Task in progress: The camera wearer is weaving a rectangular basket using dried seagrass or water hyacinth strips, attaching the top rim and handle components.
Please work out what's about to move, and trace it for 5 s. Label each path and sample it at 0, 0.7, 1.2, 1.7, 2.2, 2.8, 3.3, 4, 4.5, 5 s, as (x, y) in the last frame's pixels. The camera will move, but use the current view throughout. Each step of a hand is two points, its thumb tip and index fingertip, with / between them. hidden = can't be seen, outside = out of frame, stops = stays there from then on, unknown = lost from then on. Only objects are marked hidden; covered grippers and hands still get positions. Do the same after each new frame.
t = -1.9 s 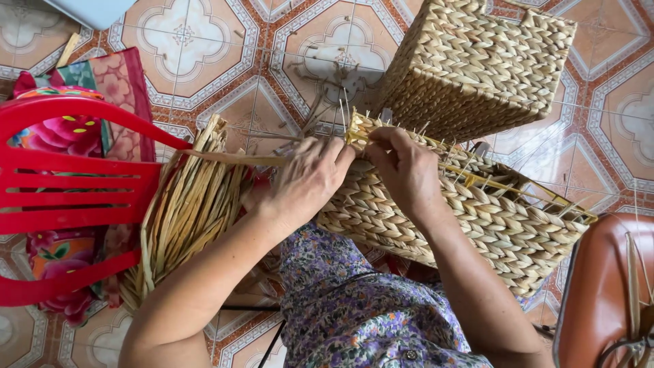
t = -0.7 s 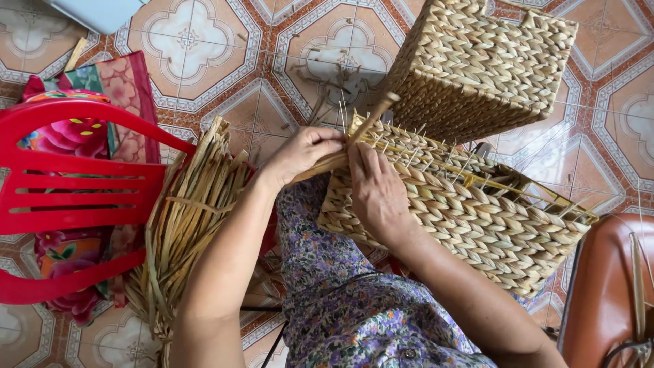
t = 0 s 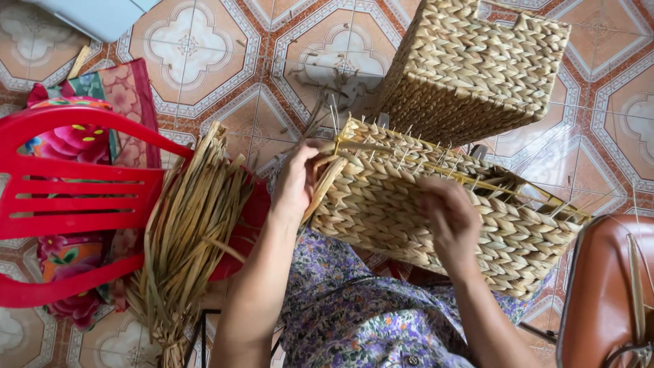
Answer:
unfinished woven basket with yellow wire rim: (445, 204) (449, 209) (455, 208) (448, 202) (447, 199) (454, 199) (432, 193) (443, 249) (464, 289) (483, 311)
wide dried hyacinth weaving strip: (323, 186) (312, 190) (305, 198) (306, 186) (322, 155) (342, 159) (374, 167) (461, 330) (461, 330) outside
left hand: (313, 146)/(325, 147) (322, 153)/(324, 148) (271, 151)/(271, 150) (317, 148)/(314, 143) (324, 161)/(324, 147) (329, 140)/(328, 140) (302, 95)/(291, 81) (349, 258)/(340, 235) (374, 300)/(352, 273) outside
right hand: (432, 198)/(421, 189) (440, 207)/(429, 203) (369, 150)/(363, 115) (353, 141)/(334, 121) (347, 144)/(328, 125) (330, 142)/(342, 127) (449, 213)/(450, 185) (531, 332)/(535, 319) outside/(557, 363) outside

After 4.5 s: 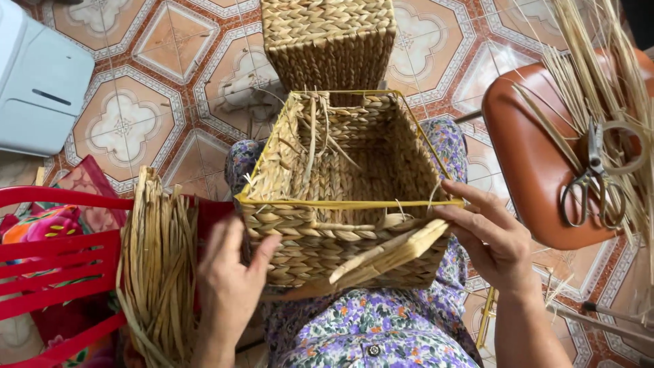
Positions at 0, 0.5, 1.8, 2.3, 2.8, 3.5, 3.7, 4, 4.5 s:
unfinished woven basket with yellow wire rim: (342, 189) (343, 190) (341, 202) (334, 201) (342, 206) (336, 205) (337, 208) (340, 207) (340, 202)
wide dried hyacinth weaving strip: (390, 254) (394, 244) (305, 275) (241, 285) (253, 262) (413, 199) (392, 232) (359, 284) (369, 274)
left hand: (274, 238)/(250, 225) (392, 259)/(381, 246) (398, 274)/(382, 239) (338, 251)/(334, 242) (368, 253)/(362, 249) (409, 246)/(411, 241) (405, 274)/(413, 264) (365, 237)/(351, 220) (353, 240)/(352, 226)
right hand: (452, 223)/(444, 207) (421, 243)/(423, 219) (426, 224)/(413, 202) (424, 215)/(431, 214) (413, 256)/(416, 228) (423, 219)/(424, 219) (405, 228)/(400, 215) (386, 244)/(391, 229) (410, 223)/(421, 219)

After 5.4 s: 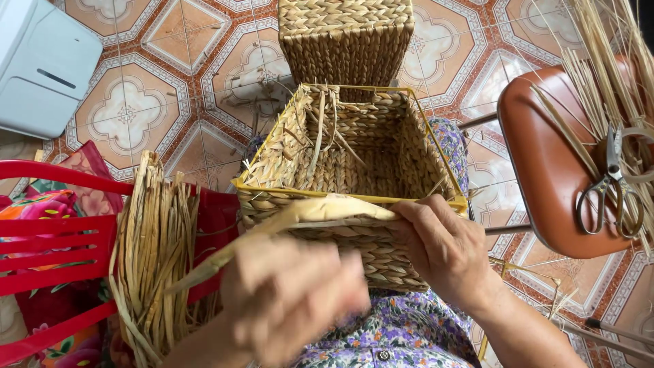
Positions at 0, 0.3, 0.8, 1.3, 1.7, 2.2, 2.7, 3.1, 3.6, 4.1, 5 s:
wide dried hyacinth weaving strip: (296, 215) (300, 154) (316, 167) (357, 273) (356, 272) (368, 271) (389, 272) (370, 274) (373, 214) (263, 243) (598, 256)
left hand: (363, 266)/(352, 234) (367, 225)/(375, 201) (387, 258)/(372, 247) (391, 225)/(379, 195) (389, 227)/(389, 209) (399, 236)/(396, 215) (405, 244)/(404, 223) (403, 243)/(398, 226) (377, 231)/(348, 195) (137, 291)/(173, 301) outside/(628, 310)
right hand: (397, 221)/(399, 202) (399, 211)/(405, 200) (410, 227)/(402, 203) (427, 242)/(420, 221) (440, 145)/(428, 133) (395, 199)/(394, 197) (392, 181)/(379, 185) (390, 174)/(363, 176) (375, 212)/(366, 215) (427, 257)/(464, 181) (474, 232)/(485, 211)

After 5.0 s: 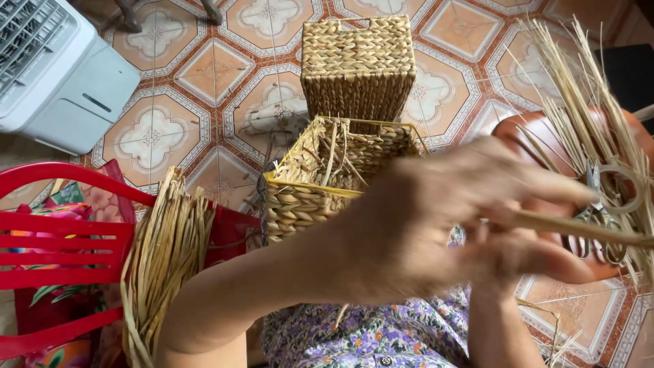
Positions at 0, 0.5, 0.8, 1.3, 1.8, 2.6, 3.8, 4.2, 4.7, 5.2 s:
unfinished woven basket with yellow wire rim: (347, 189) (362, 196) (361, 190) (369, 187) (372, 193) (373, 186) (357, 185) (363, 185) (366, 193) (364, 192)
wide dried hyacinth weaving strip: (562, 227) (505, 243) (497, 251) (394, 272) (396, 280) (404, 284) (412, 285) (404, 292) stops
left hand: (543, 274)/(569, 236) (392, 236)/(374, 229) (386, 216)/(379, 208) (388, 213)/(388, 216) (385, 228)/(387, 223) (413, 222)/(416, 206) (422, 220)/(420, 212) (405, 225)/(402, 213) (393, 230)/(398, 221) (397, 220)/(397, 208)
right hand: (468, 228)/(477, 210) (489, 244)/(489, 237) (487, 253)/(490, 239) (400, 300)/(391, 273) (410, 188)/(393, 183) (446, 219)/(439, 207) (444, 233)/(435, 211) (485, 230)/(489, 216) (427, 258)/(422, 239) (405, 249)/(405, 233)

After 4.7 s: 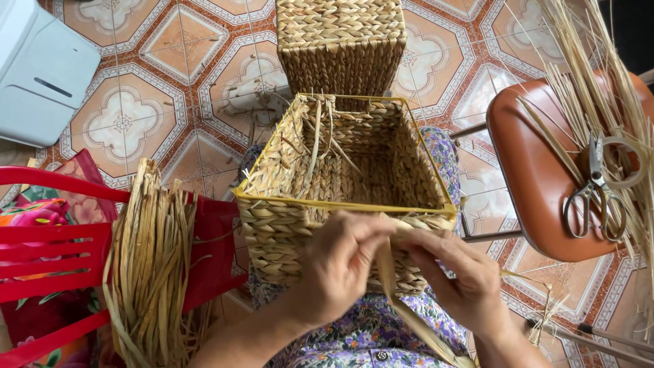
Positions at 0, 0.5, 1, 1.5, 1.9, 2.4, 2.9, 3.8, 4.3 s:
wide dried hyacinth weaving strip: (399, 302) (397, 297) (399, 299) (452, 263) (491, 280) (466, 252) (453, 232) (461, 222) (443, 230)
left hand: (379, 229)/(383, 221) (383, 220)/(382, 207) (370, 228)/(394, 205) (397, 233)/(410, 225) (387, 220)/(407, 217) (411, 222)/(418, 215) (414, 235)/(434, 214) (415, 227)/(427, 210) (414, 232)/(417, 220)
right hand: (418, 254)/(411, 236) (394, 247)/(392, 230) (457, 259)/(459, 240) (494, 298)/(484, 256) (428, 241)/(424, 207) (472, 264)/(498, 226) (471, 248)/(480, 221) (470, 235)/(493, 219) (460, 226)/(462, 192)

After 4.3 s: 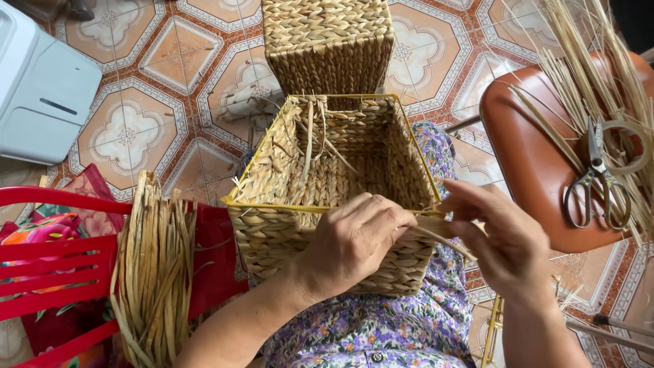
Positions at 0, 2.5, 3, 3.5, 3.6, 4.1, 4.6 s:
unfinished woven basket with yellow wire rim: (337, 193) hidden hidden (354, 208) (354, 208) (349, 201) (343, 199)
wide dried hyacinth weaving strip: (434, 225) hidden hidden hidden hidden (472, 267) (472, 267)
long dried hyacinth strip: hidden hidden (22, 235) (367, 279) (408, 306) (464, 282) (532, 252)
left hand: (405, 228)/(408, 216) (164, 264)/(158, 265) (43, 253)/(36, 246) (296, 307)/(304, 298) (349, 320)/(353, 311) (420, 252)/(424, 221) (423, 247)/(425, 238)

